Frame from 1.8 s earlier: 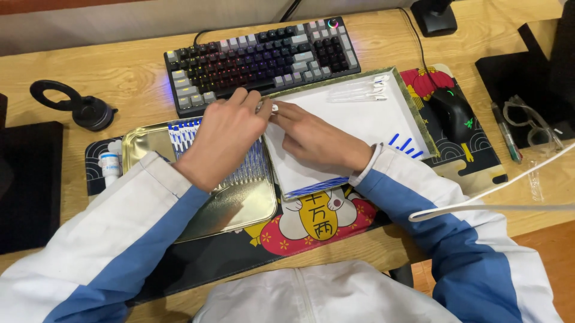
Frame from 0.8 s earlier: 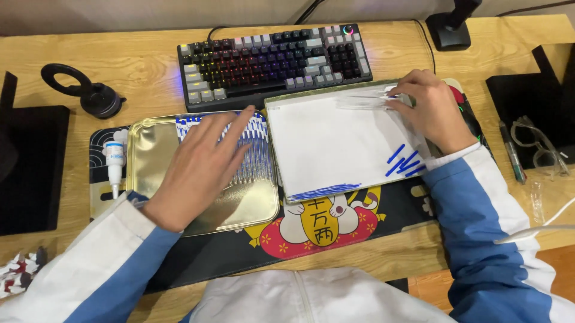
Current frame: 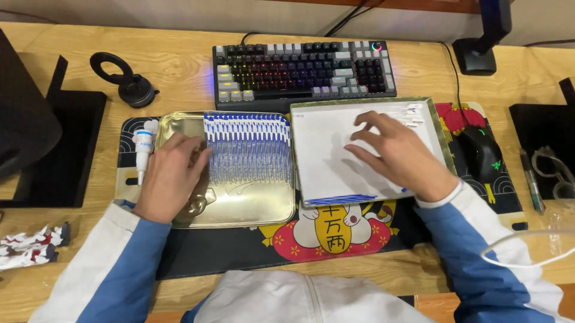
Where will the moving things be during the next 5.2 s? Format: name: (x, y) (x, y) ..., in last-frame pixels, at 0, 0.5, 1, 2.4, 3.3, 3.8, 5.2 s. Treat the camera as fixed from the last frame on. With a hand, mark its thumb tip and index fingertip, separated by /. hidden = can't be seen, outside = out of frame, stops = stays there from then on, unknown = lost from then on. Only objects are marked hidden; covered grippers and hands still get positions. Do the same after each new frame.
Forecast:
clear pen with white clip: (208, 144) (194, 143) (239, 131) (318, 134) (323, 158) (315, 147) (340, 156)
blue pen plunger: hidden hidden hidden hidden (343, 153) (404, 141) (420, 169)
left hand: (211, 152)/(203, 144) (194, 156)/(187, 153) (232, 138)/(237, 127) (298, 149)/(306, 128) (293, 165)/(310, 155) (278, 161)/(295, 155) (315, 164)/(321, 158)
right hand: (350, 147)/(353, 140) (307, 177)/(313, 171) (300, 179)/(303, 179) (343, 117)/(334, 121) (360, 155)/(352, 153) (417, 149)/(412, 140) (427, 176)/(419, 161)

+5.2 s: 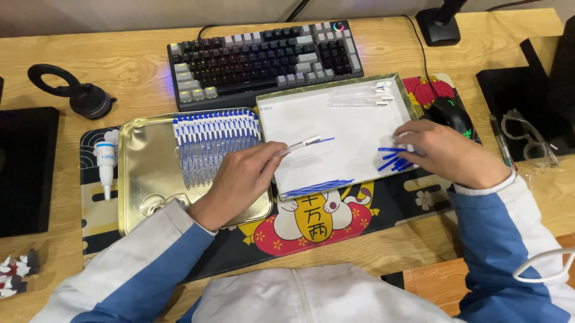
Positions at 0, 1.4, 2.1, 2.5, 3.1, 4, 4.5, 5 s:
clear pen with white clip: (295, 147) (264, 134) (267, 96) (268, 86) (332, 99) (346, 96) stops
clear pen with white clip: (181, 151) (181, 151) (181, 151) (181, 151) (181, 151) (181, 151) (181, 151) (169, 142)
thin blue ink refill: (319, 141) (313, 178) stops
left hand: (281, 157)/(287, 150) (254, 138)/(260, 123) (251, 117)/(241, 78) (252, 117)/(242, 78) (253, 122)/(245, 84) (190, 144)/(181, 124) (170, 151)/(162, 142) (172, 153)/(163, 139)
right hand: (398, 156)/(389, 142) (279, 133)/(276, 130) (272, 107)/(269, 99) (271, 102)/(272, 93) (352, 100)/(352, 94) (355, 108)/(357, 95) (284, 139)/(283, 132) (274, 141)/(276, 140)

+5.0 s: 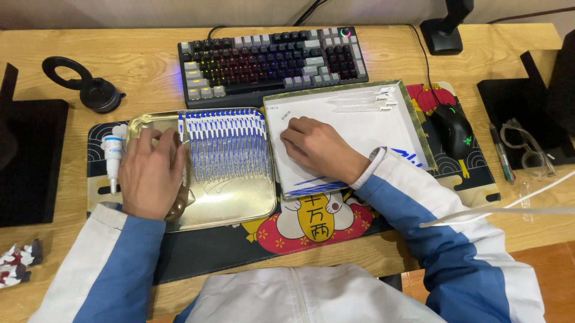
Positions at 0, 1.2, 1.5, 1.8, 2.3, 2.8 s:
clear pen with white clip: (181, 136) (249, 149) (247, 151) (250, 153) (261, 170) (261, 168)
blue pen plunger with ink refill: hidden hidden hidden hidden (284, 158) (323, 155)
left hand: (182, 148)/(173, 134) (240, 167)/(248, 140) (242, 170)/(247, 142) (245, 173)/(251, 144) (245, 178)/(262, 159) (239, 173)/(258, 166)
right hand: (283, 139)/(284, 139) (253, 192)/(245, 190) (251, 197)/(246, 193) (254, 202)/(253, 199) (285, 163)/(282, 163) (349, 153)/(334, 150)

